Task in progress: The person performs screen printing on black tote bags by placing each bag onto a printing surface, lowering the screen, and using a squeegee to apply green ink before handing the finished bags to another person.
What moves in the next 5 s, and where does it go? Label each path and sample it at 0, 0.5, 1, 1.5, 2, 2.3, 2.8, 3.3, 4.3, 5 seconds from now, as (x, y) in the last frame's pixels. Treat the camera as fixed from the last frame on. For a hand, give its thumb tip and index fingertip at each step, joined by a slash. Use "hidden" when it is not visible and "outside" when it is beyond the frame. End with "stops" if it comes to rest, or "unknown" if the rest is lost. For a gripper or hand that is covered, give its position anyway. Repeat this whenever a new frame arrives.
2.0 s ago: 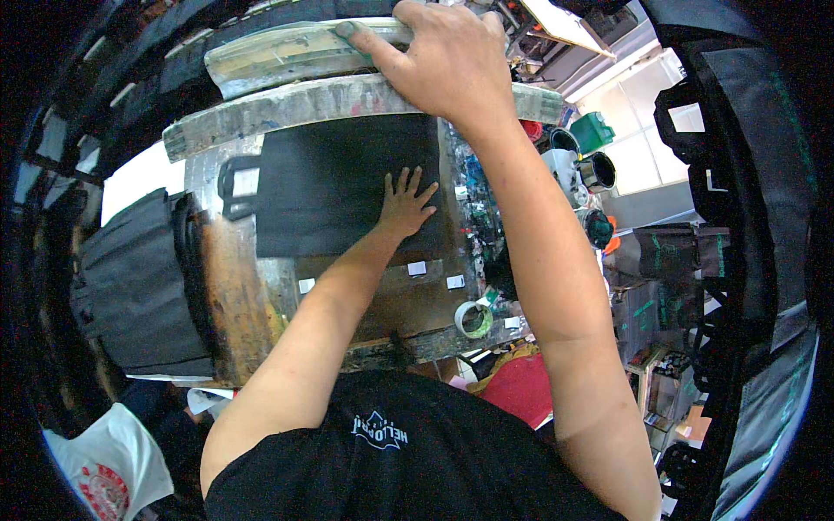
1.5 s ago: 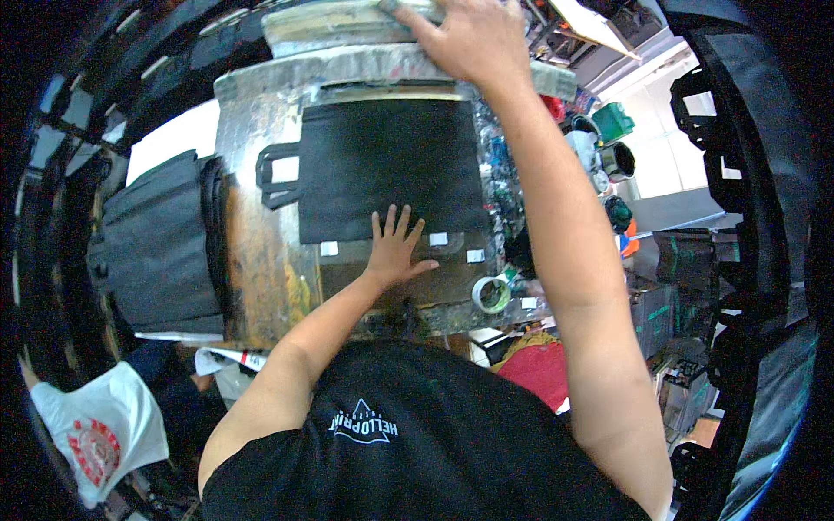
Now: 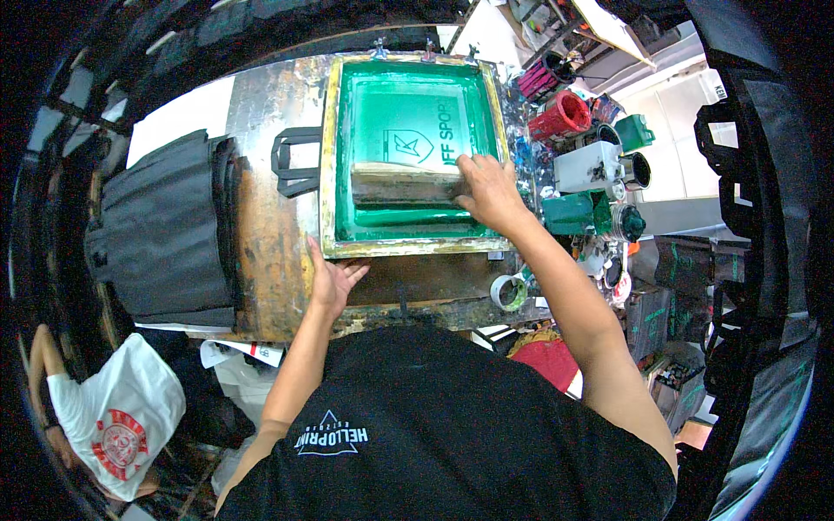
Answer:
wooden screen printing frame with green ink: (414, 154) (416, 147) (412, 157) (412, 156) (412, 156) (412, 156) (412, 156) (412, 156) (412, 156) (419, 116)
wooden squeegee: (420, 182) (409, 211) (401, 133) (405, 77) (403, 73) (410, 78) (409, 107) (408, 189) (409, 235) (429, 126)
left hand: (308, 238)/(343, 235) (306, 233)/(338, 233) (306, 238)/(340, 240) (332, 245)/(354, 280) (400, 87)/(376, 58) (405, 83)/(373, 72) (406, 116)/(371, 106) (405, 204)/(367, 190) (348, 266)/(326, 236) (315, 167)/(289, 145)
right hand: (463, 200)/(459, 165) (451, 222)/(448, 195) (442, 139)/(433, 114) (437, 82)/(430, 55) (444, 86)/(433, 65) (445, 94)/(444, 76) (447, 121)/(443, 104) (447, 198)/(443, 181) (442, 245)/(431, 226) (455, 135)/(468, 99)

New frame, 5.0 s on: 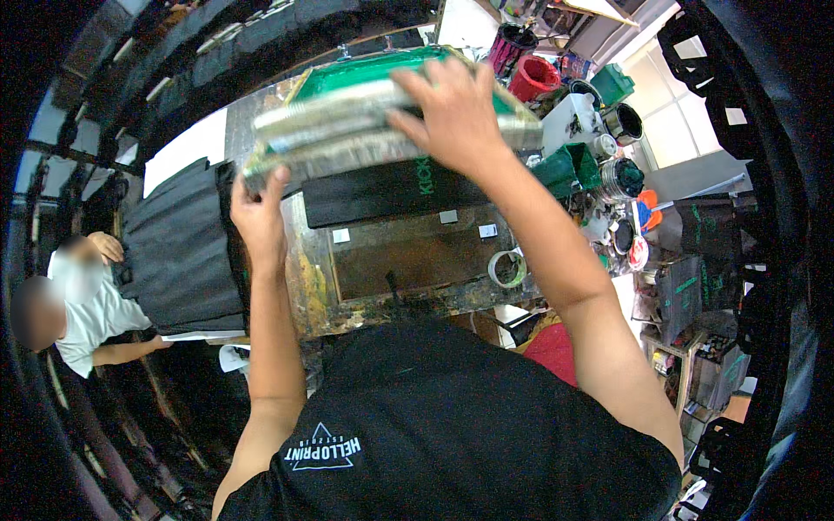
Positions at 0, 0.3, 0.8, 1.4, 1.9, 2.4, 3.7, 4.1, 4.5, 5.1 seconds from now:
wooden screen printing frame with green ink: (384, 111) (382, 77) (379, 57) (375, 68) (383, 58) (385, 59) (375, 68) (382, 61) (380, 61) (373, 46)
wooden squeegee: (367, 112) (350, 33) (348, 13) (337, 27) (343, 21) (344, 21) (341, 27) (346, 23) (341, 24) (337, 16)
black tote bag: (388, 189) (388, 189) (380, 144) (206, 275) hidden hidden hidden hidden hidden hidden
black tote bag: (180, 250) (180, 250) (180, 250) (180, 250) (180, 250) (180, 250) (166, 260) (160, 227) (291, 189) (389, 154)
left hand: (283, 169)/(262, 155) (316, 168)/(271, 160) (294, 169)/(288, 172) (156, 316)/(154, 324) (301, 233)/(292, 235) (220, 243)/(218, 250) (177, 236)/(180, 243) (184, 185)/(180, 193) (369, 155)/(361, 152) (403, 212)/(392, 183)
right hand: (394, 114)/(398, 79) (360, 18)/(404, 8) (372, 3)/outside (377, 18)/outside (384, 12)/outside (387, 11)/outside (374, 20)/(400, 0) (371, 17)/(403, 2) (373, 14)/outside outside

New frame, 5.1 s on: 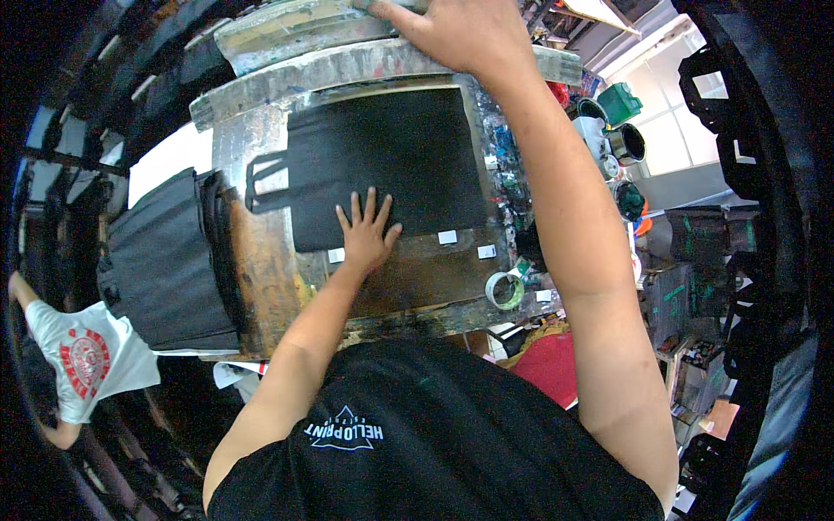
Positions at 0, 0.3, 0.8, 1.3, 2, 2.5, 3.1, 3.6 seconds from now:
wooden screen printing frame with green ink: (378, 60) (376, 68) (377, 93) (382, 164) (386, 163) stops
wooden squeegee: (341, 26) (342, 35) (349, 46) (386, 206) (378, 196) (378, 91) (376, 87) (382, 89)
left hand: (398, 227)/(387, 197) (407, 221)/(395, 191) (388, 216)/(367, 182) (280, 261)/(322, 249) (288, 261)/(328, 253) (294, 266)/(336, 261) (335, 156)/(315, 158) (365, 100)/(337, 95)
right hand: outside (369, 4)/(426, 3) (383, 45)/(416, 14) (429, 210)/(423, 180) (421, 202)/(414, 178) (413, 100)/(406, 73) (412, 84)/(398, 66) (425, 91)/(421, 82)

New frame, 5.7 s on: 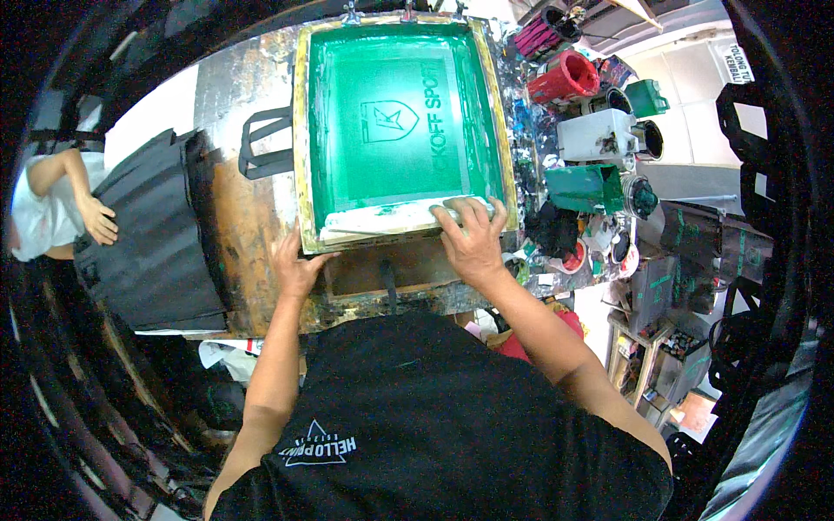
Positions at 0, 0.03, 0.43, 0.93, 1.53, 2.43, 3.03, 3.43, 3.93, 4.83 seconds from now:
wooden screen printing frame with green ink: (401, 130) (402, 128) (434, 107) (441, 36) (435, 24) (432, 26) (429, 25) (437, 22) (441, 20) (438, 30)
wooden squeegee: (401, 219) (402, 217) (402, 128) outside outside outside outside outside outside outside
black tote bag: (391, 135) (391, 135) (391, 135) (391, 135) (374, 149) hidden hidden hidden hidden hidden
black tote bag: (150, 237) (150, 237) (150, 237) (150, 237) (150, 237) (150, 237) (150, 237) (150, 237) (139, 234) (117, 232)
left hand: (331, 252)/(301, 218) (331, 251)/(300, 218) (278, 178)/(246, 151) (326, 193)/(280, 187) (249, 158)/(250, 154) (236, 241)/(218, 236) (220, 227)/(212, 229) (216, 226)/(184, 238) (172, 230)/(172, 228) (153, 196)/(152, 203)
right hand: (448, 227)/(436, 207) (450, 226)/(437, 205) (450, 134)/(469, 91) outside outside outside outside outside outside outside

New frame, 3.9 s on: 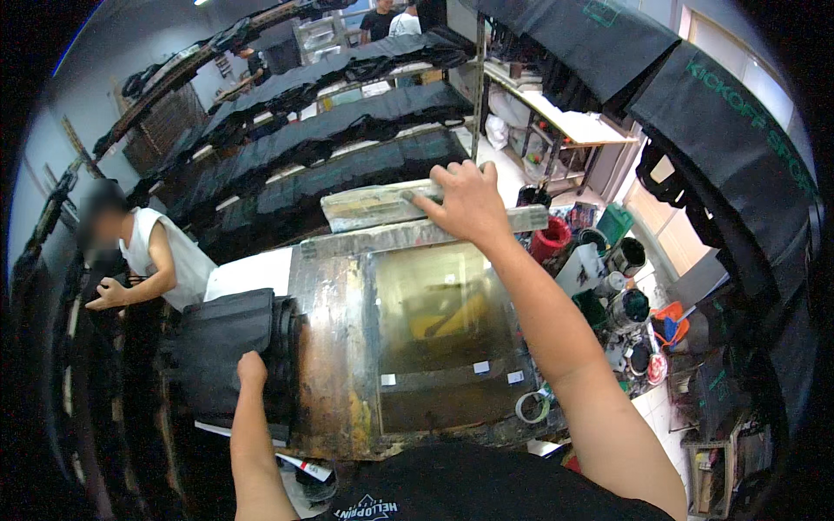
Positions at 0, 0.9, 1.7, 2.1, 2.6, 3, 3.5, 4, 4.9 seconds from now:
wooden screen printing frame with green ink: (424, 233) (423, 238) (391, 244) (418, 240) (422, 233) (420, 235) (419, 238) (426, 275) (430, 306)
wooden squeegee: (397, 204) (396, 213) (360, 214) (396, 210) (400, 205) (400, 204) (398, 210) (405, 247) (434, 319)
black tote bag: (228, 354) (222, 334) (360, 314) (392, 317) (423, 307) (436, 314) stops
left hand: (257, 363)/(256, 362) (255, 326)/(251, 332) (432, 311)/(418, 309) (397, 379)/(391, 345) (463, 380)/(443, 344) (479, 390)/(459, 351) (471, 410)/(457, 369) (313, 311)/(353, 296) (349, 375)/(379, 374)
right hand: (418, 197)/(441, 184) (414, 206)/(439, 189) (382, 205)/(406, 186) (415, 204)/(440, 188) (414, 197)/(435, 169) (409, 193)/(446, 182) (415, 204)/(439, 183) (425, 245)/(449, 223) (472, 323)/(462, 296)

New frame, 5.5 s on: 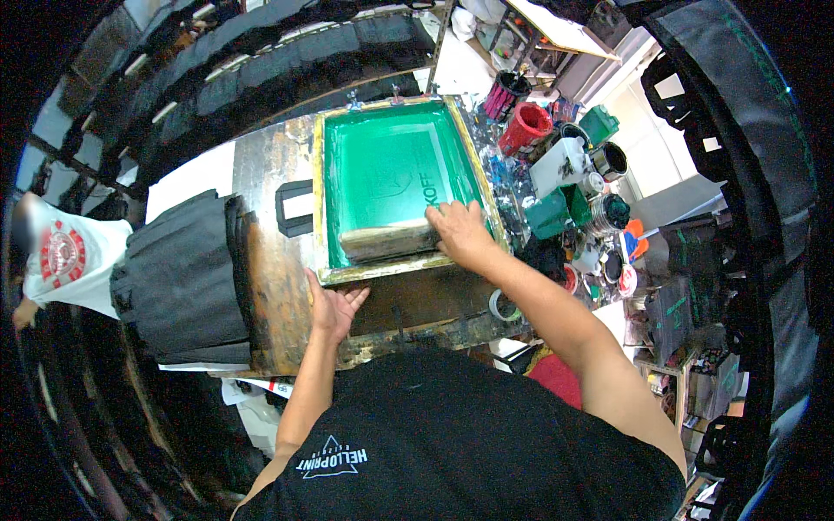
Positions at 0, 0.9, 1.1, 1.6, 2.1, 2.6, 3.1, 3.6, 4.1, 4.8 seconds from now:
wooden squeegee: (401, 240) (384, 127) (382, 119) (394, 147) (410, 240) (399, 166) (385, 127) (381, 110) (391, 120) (389, 125)
left hand: (305, 270)/(338, 265) (303, 276)/(345, 273) (306, 282)/(346, 278) (303, 273)/(340, 270) (299, 266)/(333, 265) (301, 274)/(340, 271) (311, 283)/(349, 280) (320, 277)/(359, 295) (356, 181)/(345, 179) (384, 131)/(361, 125)
right hand: (444, 241)/(433, 214) (413, 128)/(402, 105) (412, 122)/(401, 100) (429, 154)/(422, 127) (452, 228)/(439, 212) (439, 160)/(422, 144) (415, 119)/(398, 99) (414, 107)/(403, 89) (423, 127)/(414, 106) (417, 125)/(409, 116)

